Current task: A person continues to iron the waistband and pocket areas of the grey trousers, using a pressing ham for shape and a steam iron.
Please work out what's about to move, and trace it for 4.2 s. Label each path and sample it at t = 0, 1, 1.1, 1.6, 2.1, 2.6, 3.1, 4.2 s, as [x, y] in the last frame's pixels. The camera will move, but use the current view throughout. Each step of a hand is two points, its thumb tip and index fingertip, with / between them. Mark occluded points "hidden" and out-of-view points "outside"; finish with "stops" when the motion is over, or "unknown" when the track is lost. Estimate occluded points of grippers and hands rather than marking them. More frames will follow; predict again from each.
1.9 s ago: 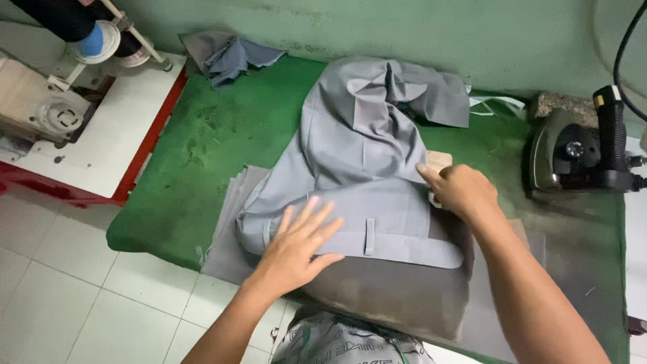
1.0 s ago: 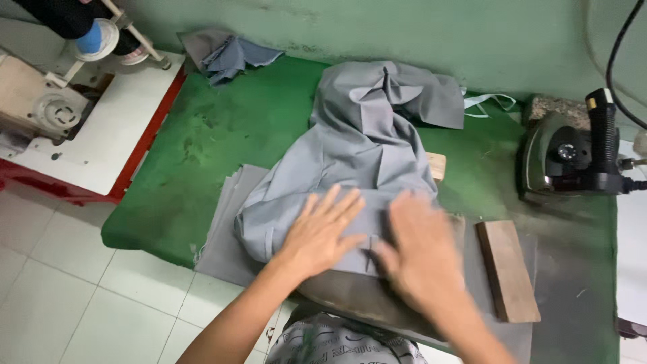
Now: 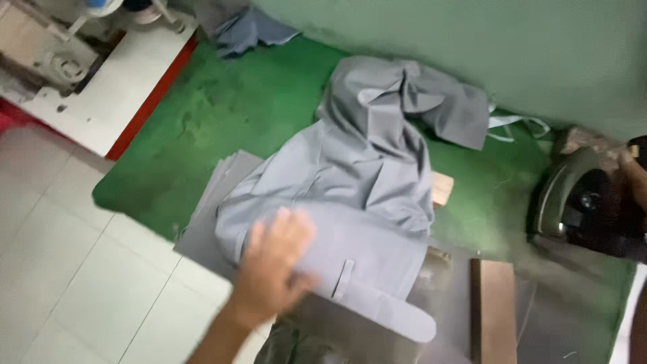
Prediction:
black steam iron: [591, 202] [395, 272] [402, 299] [412, 321] [398, 318] [344, 278] [346, 253] [332, 260]
left hand: [316, 287]/[312, 232] [309, 259]/[307, 209] [310, 260]/[307, 211] [320, 266]/[324, 214] [309, 257]/[311, 210] [233, 272]/[253, 286] [238, 247]/[250, 251] [260, 252]/[257, 260]
right hand: [612, 141]/[593, 175] [352, 205]/[399, 234] [371, 232]/[411, 276] [398, 237]/[439, 277] [377, 254]/[415, 299] [287, 264]/[331, 265] [287, 229]/[334, 224] [253, 226]/[311, 229]

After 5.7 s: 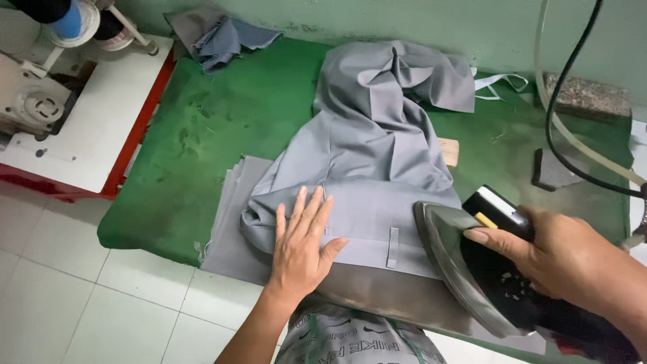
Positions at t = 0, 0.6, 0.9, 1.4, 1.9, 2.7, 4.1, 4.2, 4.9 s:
black steam iron: [505, 278] [558, 305] [551, 293] [497, 226] [448, 237] [381, 266] [403, 279] [393, 261] [344, 199]
left hand: [344, 247]/[331, 203] [347, 249]/[337, 208] [362, 259]/[351, 209] [360, 262]/[346, 222] [341, 300]/[324, 258] [266, 270]/[288, 265] [306, 273]/[298, 236] [302, 271]/[289, 237] [268, 250]/[281, 248]
right hand: [474, 238]/[518, 252] [537, 271]/[592, 284] [537, 254]/[572, 273] [431, 167]/[504, 203] [379, 201]/[427, 209] [316, 276]/[364, 251] [346, 280]/[388, 258] [325, 256]/[371, 240] [286, 214]/[320, 185]

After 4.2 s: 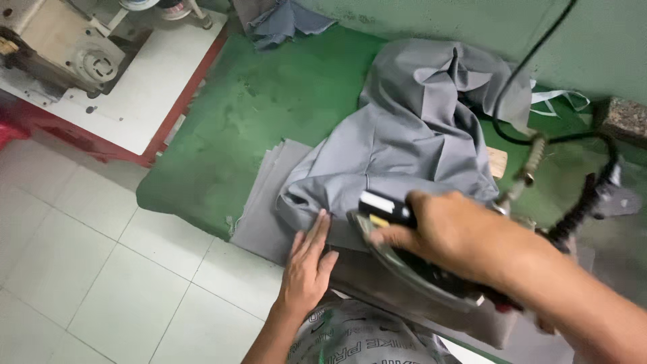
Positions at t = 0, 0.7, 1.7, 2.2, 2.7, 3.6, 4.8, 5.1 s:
black steam iron: [440, 258] [397, 188] [444, 258] [426, 238] [448, 244] [485, 261] [510, 255] [523, 267]
left hand: [335, 256]/[327, 221] [299, 231]/[311, 232] [333, 206]/[339, 175] [310, 249]/[328, 258] [318, 233]/[323, 237] [321, 239]/[321, 250] [307, 248]/[309, 279] [379, 234]/[373, 188]
right hand: [370, 242]/[416, 235] [338, 195]/[371, 172] [387, 234]/[437, 239] [358, 210]/[408, 215] [379, 218]/[429, 216] [425, 237]/[473, 242] [450, 219]/[499, 235] [475, 222]/[522, 241]

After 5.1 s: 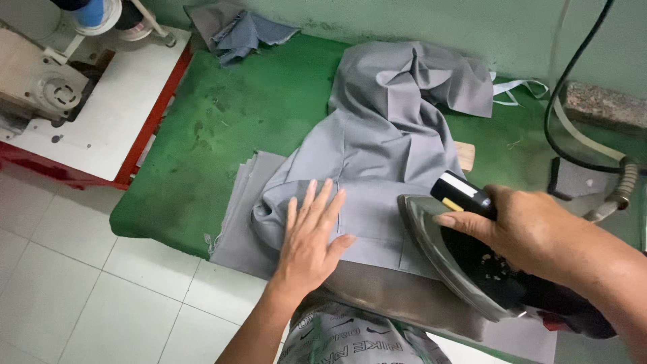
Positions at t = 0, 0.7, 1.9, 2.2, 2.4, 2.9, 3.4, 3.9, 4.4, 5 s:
black steam iron: [490, 263] [514, 294] [430, 270] [381, 227] [359, 194] [432, 255] [501, 294] [505, 267] [537, 279] [421, 263]
left hand: [353, 242]/[343, 197] [356, 258]/[344, 204] [343, 285]/[332, 246] [339, 285]/[326, 246] [334, 286]/[322, 253] [318, 253]/[308, 220] [354, 249]/[342, 202] [362, 241]/[357, 195] [357, 232]/[346, 189] [303, 232]/[294, 206]
right hand: [441, 223]/[488, 236] [473, 258]/[511, 247] [383, 241]/[427, 250] [316, 207]/[369, 203] [290, 165]/[354, 179] [375, 236]/[419, 233] [462, 246]/[504, 243] [483, 191]/[524, 242] [538, 212]/[588, 290] [365, 250]/[408, 234]

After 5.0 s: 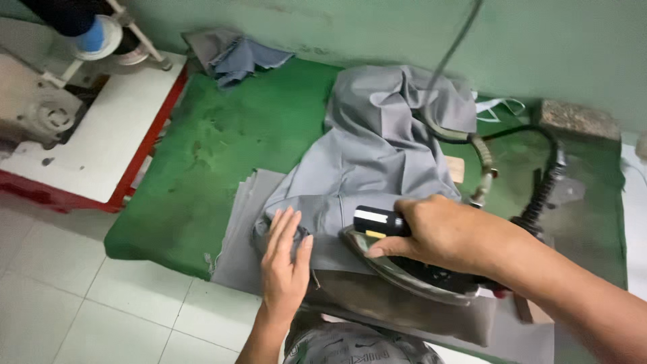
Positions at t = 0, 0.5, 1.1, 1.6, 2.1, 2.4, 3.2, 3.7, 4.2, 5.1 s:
black steam iron: [430, 263] [480, 282] outside [625, 138] [590, 150] stops
brown wooden clapper block: [532, 298] [532, 298] [532, 298] [532, 298] [532, 298] [534, 257] [439, 259] [399, 201] [442, 212] [450, 247]
left hand: [308, 244]/[298, 218] [325, 242]/[330, 208] [352, 246]/[334, 206] [356, 227]/[350, 200] [531, 268]/[518, 264] [499, 267]/[491, 268] [357, 256]/[350, 209] [313, 257]/[307, 241] [363, 243]/[352, 204] [379, 250]/[369, 208]
right hand: [372, 257]/[410, 241] [415, 284]/[422, 261] [595, 224]/[606, 223] [594, 117]/[609, 144] [584, 168]/[587, 157] [514, 256]/[548, 234] [391, 281]/[380, 246] [355, 227]/[341, 192] [406, 220]/[401, 191] [418, 231]/[439, 200]

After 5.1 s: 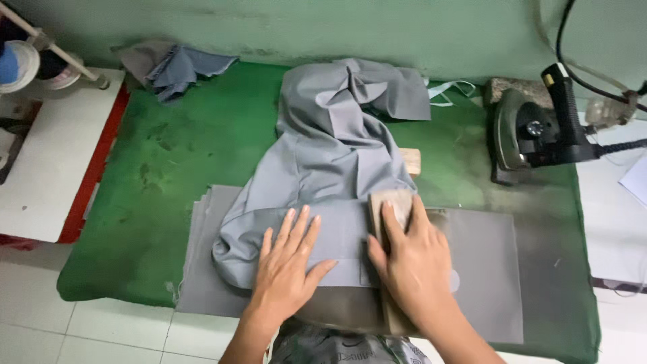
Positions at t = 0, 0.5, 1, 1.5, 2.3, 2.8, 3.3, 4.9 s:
grey trousers: [329, 177] [329, 177] [329, 177] [329, 177] [329, 177] [247, 82] [320, 151] [375, 212]
brown wooden clapper block: [399, 261] [419, 269] [446, 271] [497, 263] [486, 259] stops
left hand: [334, 269]/[319, 225] [333, 268]/[319, 225] [330, 267]/[314, 225] [280, 273]/[271, 247] [244, 298]/[203, 277] outside [244, 274]/[237, 249] unknown
right hand: [370, 244]/[387, 210] [390, 256]/[407, 218] [416, 261]/[428, 223] [480, 250]/[485, 223] [419, 282]/[419, 253] [401, 114]/[400, 97] [462, 182]/[475, 187] [482, 171]/[487, 172]

